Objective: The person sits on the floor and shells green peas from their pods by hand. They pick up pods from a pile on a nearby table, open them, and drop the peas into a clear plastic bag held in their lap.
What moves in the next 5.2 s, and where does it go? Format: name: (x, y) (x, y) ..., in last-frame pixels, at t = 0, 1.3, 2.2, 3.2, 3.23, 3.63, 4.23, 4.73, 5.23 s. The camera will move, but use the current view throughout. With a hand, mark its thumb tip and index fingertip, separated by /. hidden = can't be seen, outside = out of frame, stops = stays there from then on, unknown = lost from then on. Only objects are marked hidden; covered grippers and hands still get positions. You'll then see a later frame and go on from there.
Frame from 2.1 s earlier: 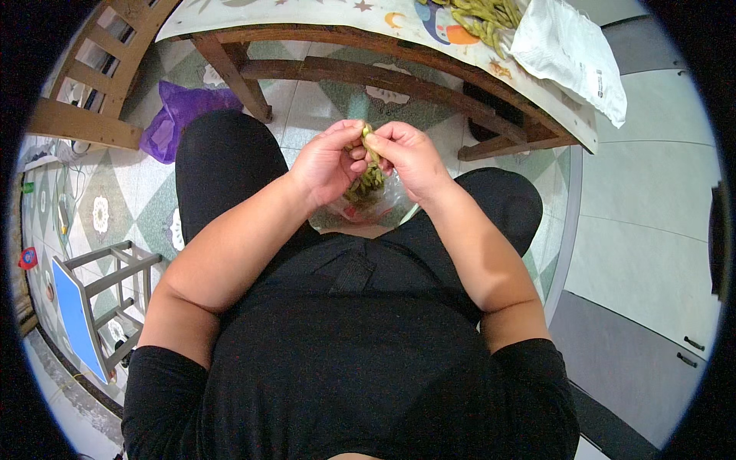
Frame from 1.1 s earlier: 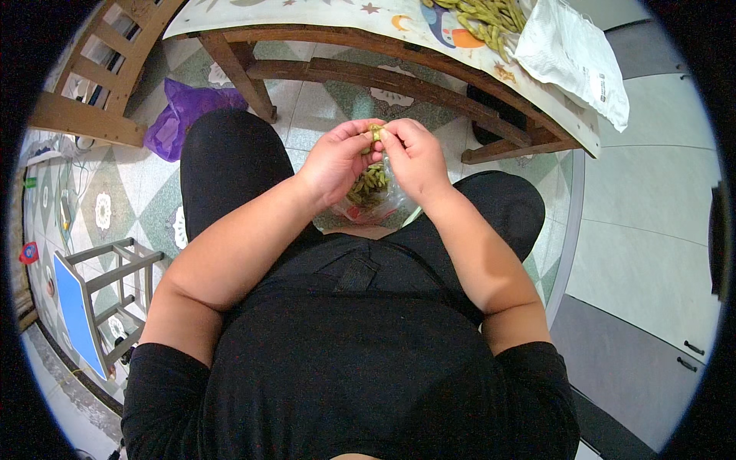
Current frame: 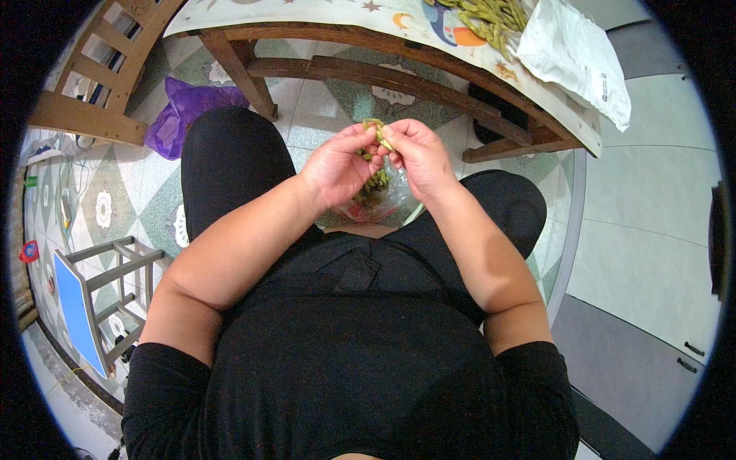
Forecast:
green pea pod: (377, 131) (362, 119) (346, 133) hidden hidden hidden hidden hidden hidden
handful of shelled green peas: (365, 154) (357, 148) (343, 155) (327, 164) (326, 165) (329, 167) (332, 166) (335, 165) (329, 167)
left hand: (370, 129)/(376, 130) (365, 122)/(367, 127) (348, 138)/(354, 131) (333, 146)/(342, 147) (334, 147)/(343, 148) (336, 150)/(344, 151) (335, 142)/(347, 146) (336, 140)/(345, 149) (335, 140)/(337, 153)
right hand: (387, 130)/(385, 135) (381, 120)/(380, 131) (364, 142)/(366, 136) (370, 206)/(374, 203) (369, 207)/(373, 204) (371, 206)/(372, 208) (359, 184)/(362, 185) (360, 156)/(360, 152) (351, 245)/(359, 243)

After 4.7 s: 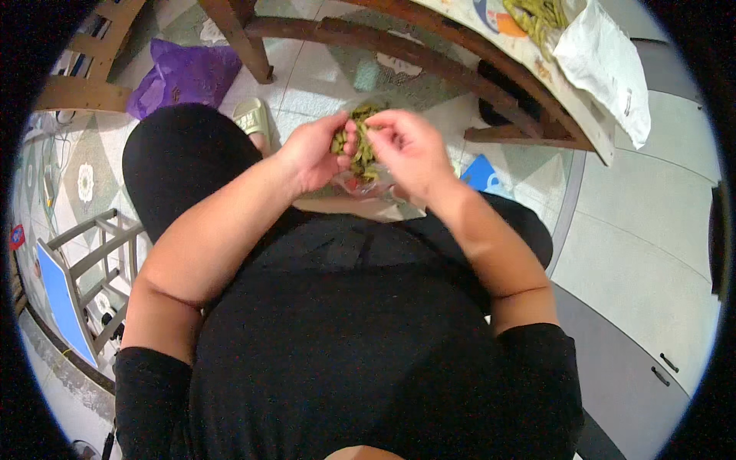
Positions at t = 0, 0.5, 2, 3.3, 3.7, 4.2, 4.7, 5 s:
left hand: (342, 113)/(352, 125) (341, 114)/(344, 129) (371, 102)/(385, 99) (395, 110)/(390, 117) (390, 103)/(395, 102) (391, 101)/(389, 111) stops
right hand: (371, 137)/(371, 131) (354, 231)/(362, 227) (408, 123)/(396, 119) (402, 128)/(404, 126) (409, 108)/(403, 122) (407, 115)/(400, 122) (400, 123)/(396, 130) (400, 117)/(400, 123)

